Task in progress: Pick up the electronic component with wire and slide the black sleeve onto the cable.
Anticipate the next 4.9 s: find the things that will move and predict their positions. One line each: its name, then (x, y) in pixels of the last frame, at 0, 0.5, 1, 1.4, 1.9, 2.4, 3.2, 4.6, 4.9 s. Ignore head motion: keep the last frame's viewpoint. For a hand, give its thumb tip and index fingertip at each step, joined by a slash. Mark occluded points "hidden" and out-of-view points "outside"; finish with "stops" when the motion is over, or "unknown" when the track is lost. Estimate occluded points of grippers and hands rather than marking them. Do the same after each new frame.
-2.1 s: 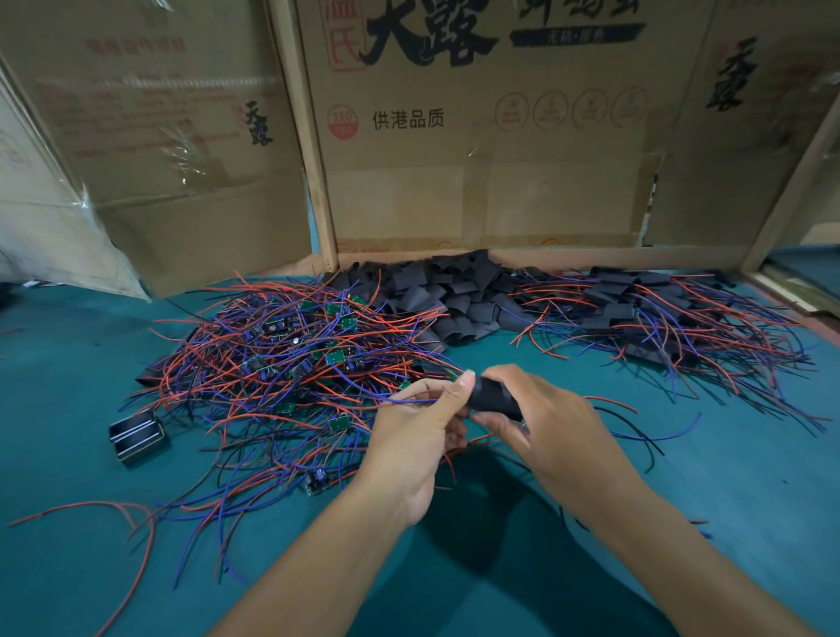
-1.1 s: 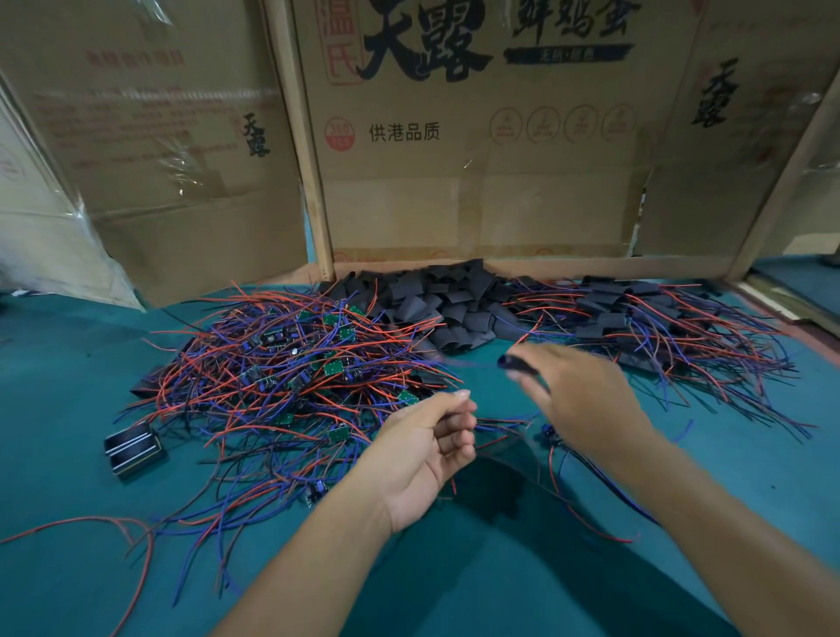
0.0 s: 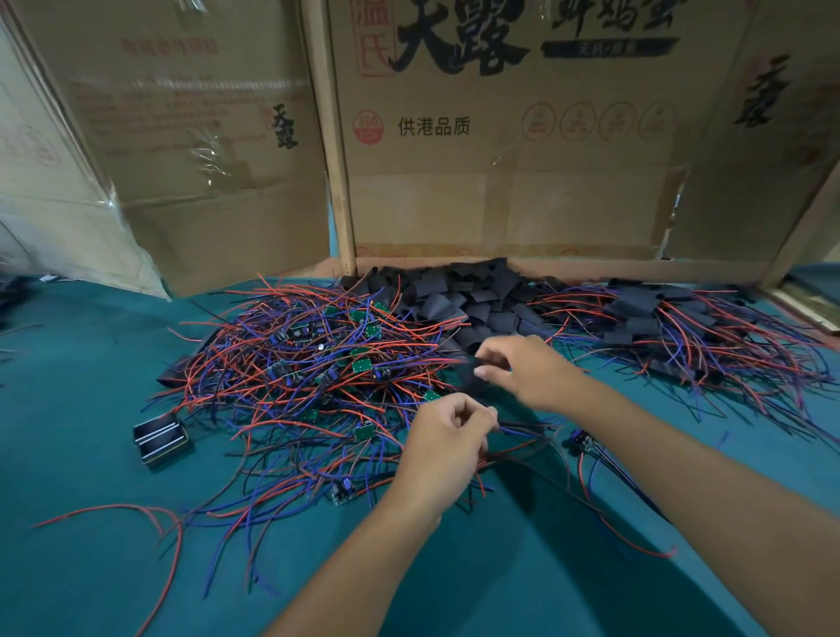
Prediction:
black sleeve: (472, 372) (500, 423) (517, 428) (531, 423) (558, 386) (557, 386) (500, 428) (496, 425) (513, 416)
small circuit board with wires: hidden hidden hidden hidden (403, 368) (422, 327) (394, 302) (392, 304) (379, 305)
left hand: (490, 411)/(491, 433) (528, 440)/(498, 418) (548, 459)/(537, 412) (368, 440)/(357, 428) (404, 382)/(401, 368) (421, 342)/(426, 308) (400, 322)/(391, 292) (402, 321)/(390, 293) (391, 316)/(377, 295)
right hand: (475, 370)/(480, 367) (503, 415)/(509, 391) (519, 431)/(505, 434) (518, 419)/(511, 415) (548, 381)/(535, 383) (539, 409)/(528, 377) (499, 447)/(482, 427) (497, 445)/(476, 418) (519, 433)/(488, 401)

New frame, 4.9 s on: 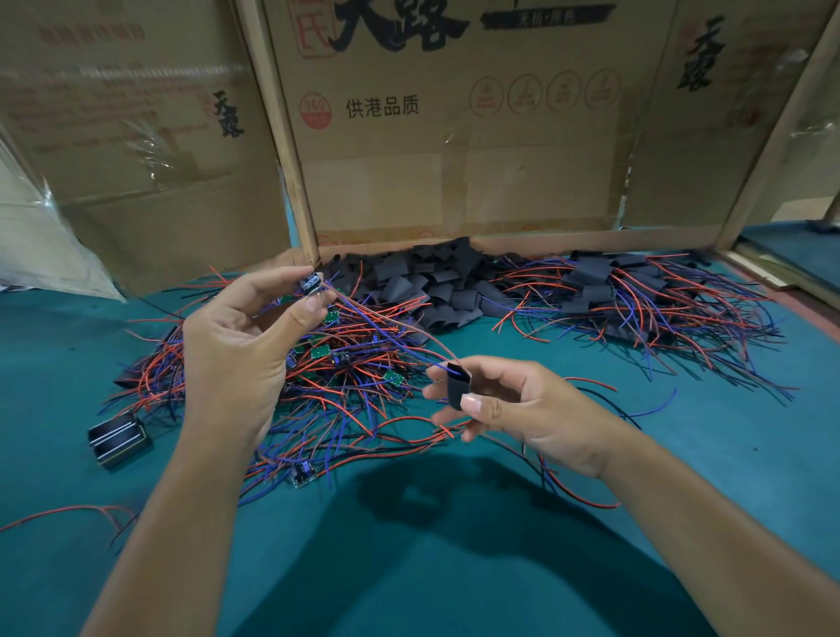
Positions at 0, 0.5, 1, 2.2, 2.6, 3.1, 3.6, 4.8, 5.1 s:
black sleeve: (458, 385) (457, 386) (464, 360) (482, 359) (483, 347) hidden hidden hidden hidden
small circuit board with wires: (311, 282) (311, 284) (423, 342) (467, 354) (476, 346) hidden hidden hidden hidden
black sleeve: hidden hidden hidden hidden hidden hidden (434, 315) (542, 353) (481, 393)
small circuit board with wires: (394, 378) (394, 378) (394, 378) (394, 378) (394, 378) (394, 378) (391, 377) (315, 303) (323, 308)
left hand: (323, 293)/(310, 273) (323, 303)/(313, 272) (410, 350)/(424, 320) (450, 359)/(453, 316) (444, 360)/(449, 328) (453, 391)/(435, 402) (395, 373)/(387, 368) (294, 293)/(318, 284) (308, 300)/(336, 293)
right hand: (463, 400)/(435, 372) (460, 400)/(437, 377) (451, 380)/(450, 357) (466, 368)/(461, 338) (481, 356)/(475, 341) (519, 268)/(528, 262) (428, 326)/(450, 329) (520, 355)/(519, 347) (459, 411)/(459, 387)

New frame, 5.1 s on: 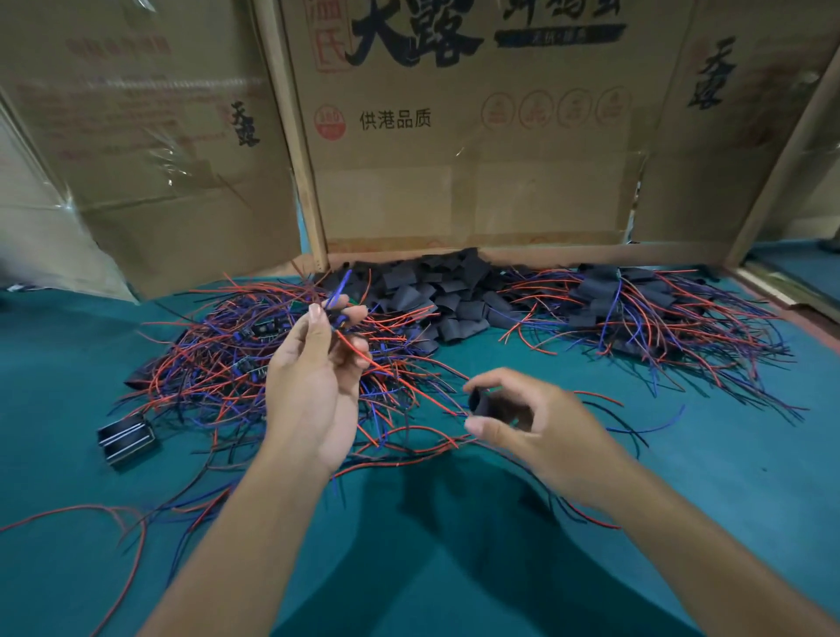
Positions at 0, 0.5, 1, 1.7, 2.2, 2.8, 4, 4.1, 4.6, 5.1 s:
black sleeve: (488, 406) (463, 426) (442, 447) (430, 450) (426, 452) (424, 454) (495, 393) (495, 390) (504, 390) (510, 388)
small circuit board with wires: (333, 317) (335, 319) (338, 319) (333, 316) (334, 313) (333, 317) (473, 375) (472, 372) (487, 381) (498, 381)
left hand: (319, 309)/(347, 303) (317, 306)/(345, 301) (318, 308)/(343, 304) (312, 303)/(337, 298) (314, 303)/(338, 298) (309, 302)/(336, 301) (465, 373)/(475, 360) (464, 371)/(474, 359) (475, 382)/(485, 368) (478, 393)/(492, 377)
right hand: (466, 423)/(466, 399) (448, 447)/(448, 422) (425, 475)/(428, 445) (418, 467)/(419, 452) (408, 469)/(419, 456) (421, 458)/(405, 450) (469, 406)/(477, 381) (472, 402)/(480, 378) (471, 400)/(480, 373) (486, 391)/(483, 377)

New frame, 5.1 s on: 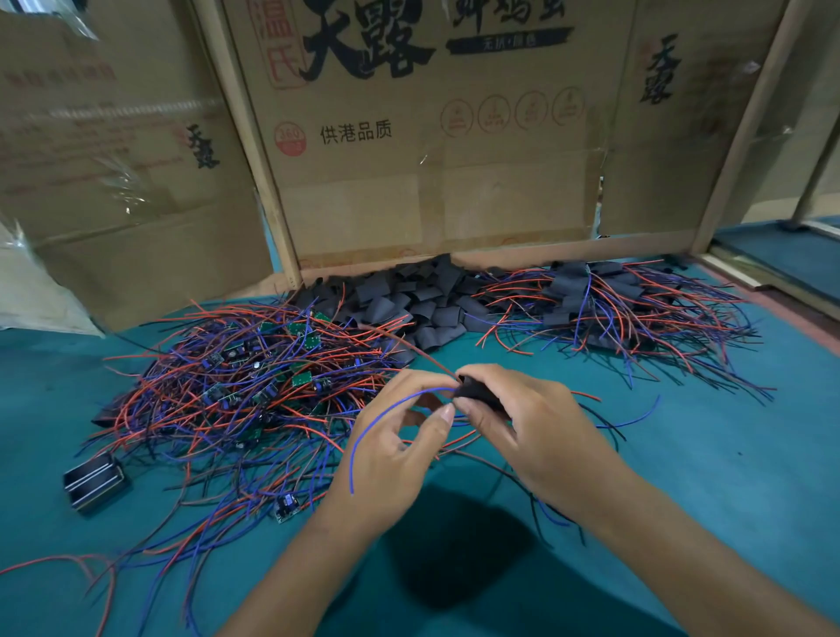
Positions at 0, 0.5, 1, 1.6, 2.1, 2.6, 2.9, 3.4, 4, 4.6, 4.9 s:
black sleeve: (480, 395) (467, 407) (460, 411) (560, 242) hidden hidden hidden hidden hidden hidden hidden
small circuit board with wires: (465, 390) (451, 402) (448, 406) (555, 243) hidden hidden hidden hidden hidden hidden hidden
black sleeve: hidden hidden hidden hidden hidden hidden hidden (434, 311) (460, 344) (497, 393) (490, 396)
small circuit board with wires: hidden hidden hidden hidden hidden hidden hidden hidden (246, 356) (212, 314) (309, 305)
black sleeve: hidden hidden hidden hidden hidden hidden hidden (423, 319) (455, 386) stops
left hand: (449, 403)/(462, 386) (442, 385)/(444, 399) (436, 391)/(437, 410) (380, 383)/(383, 387) (386, 382)/(391, 392) (385, 380)/(389, 385) (386, 382)/(389, 389) (377, 383)/(380, 392) (246, 372)/(249, 354) (225, 320)/(218, 316) (336, 306)/(330, 306)
right hand: (456, 400)/(454, 386) (457, 413)/(441, 380) (458, 418)/(452, 401) (558, 250)/(558, 242) (547, 261)/(548, 255) (422, 297)/(428, 275) (387, 309)/(366, 295) (436, 324)/(442, 303) (483, 376)/(485, 399) (474, 380)/(486, 402) (465, 395)/(472, 381)

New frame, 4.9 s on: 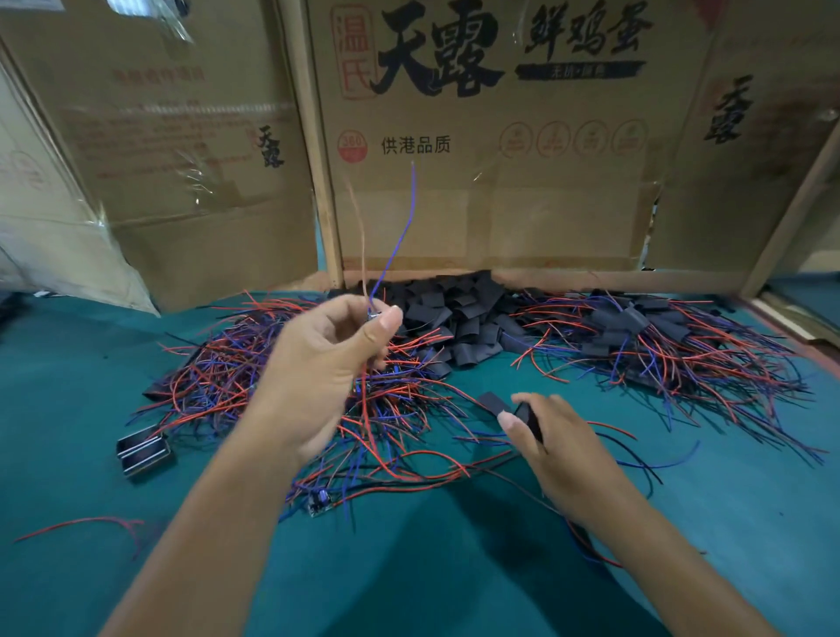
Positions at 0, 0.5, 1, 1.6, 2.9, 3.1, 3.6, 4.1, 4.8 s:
black sleeve: (528, 422) (512, 428) (463, 459) (464, 454) (477, 442) (499, 424) stops
small circuit board with wires: (374, 317) (376, 378) (342, 350) (346, 353) (413, 389) (434, 390) (475, 408) (478, 413) (483, 421)
left hand: (401, 321)/(392, 319) (382, 347)/(399, 356) (349, 336)/(356, 336) (349, 341)/(357, 345) (409, 362)/(439, 363) (433, 371)/(462, 362) (471, 405)/(492, 376) (467, 406)/(489, 368) (468, 410)/(494, 380)
right hand: (503, 417)/(509, 404) (487, 442)/(484, 411) (449, 483)/(436, 454) (460, 478)/(433, 438) (455, 467)/(465, 434) (475, 445)/(499, 421) (473, 435)/(484, 414) (475, 435)/(483, 410) (487, 428)/(487, 406)

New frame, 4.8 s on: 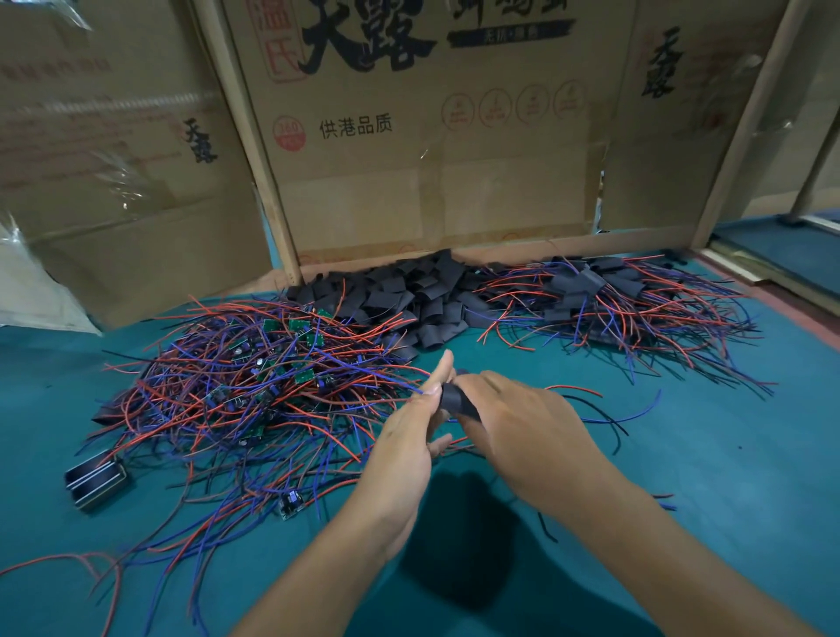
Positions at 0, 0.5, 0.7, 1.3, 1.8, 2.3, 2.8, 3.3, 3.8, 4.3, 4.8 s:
black sleeve: (458, 401) (556, 250) (560, 251) (569, 254) stops
small circuit board with wires: (448, 397) (552, 250) hidden hidden hidden hidden hidden hidden hidden hidden hidden
black sleeve: (458, 385) (458, 385) (458, 385) (446, 387) (486, 368) (530, 358) (538, 365) (526, 371) stops
small circuit board with wires: (289, 502) (289, 502) (289, 502) (289, 502) (296, 499) (325, 423) (362, 455) (364, 518) stops
small circuit board with wires: hidden hidden hidden hidden hidden hidden hidden hidden (322, 314) (304, 261) (316, 237)
left hand: (431, 388)/(455, 354) (427, 381)/(445, 380) (432, 397)/(430, 401) (390, 388)/(374, 414) (306, 507)/(290, 488) (324, 425)/(321, 419) (354, 461)/(358, 446) (295, 323)/(302, 317) (302, 325)/(292, 320) (317, 268)/(303, 267) (331, 244)/(319, 242)
right hand: (451, 403)/(451, 382) (566, 262)/(570, 253) (568, 250)/(581, 226) (463, 392)/(478, 384) (503, 373)/(515, 368) (552, 361)/(519, 352) (530, 353)/(529, 364) (518, 365)/(517, 362) (508, 371)/(515, 369) stops

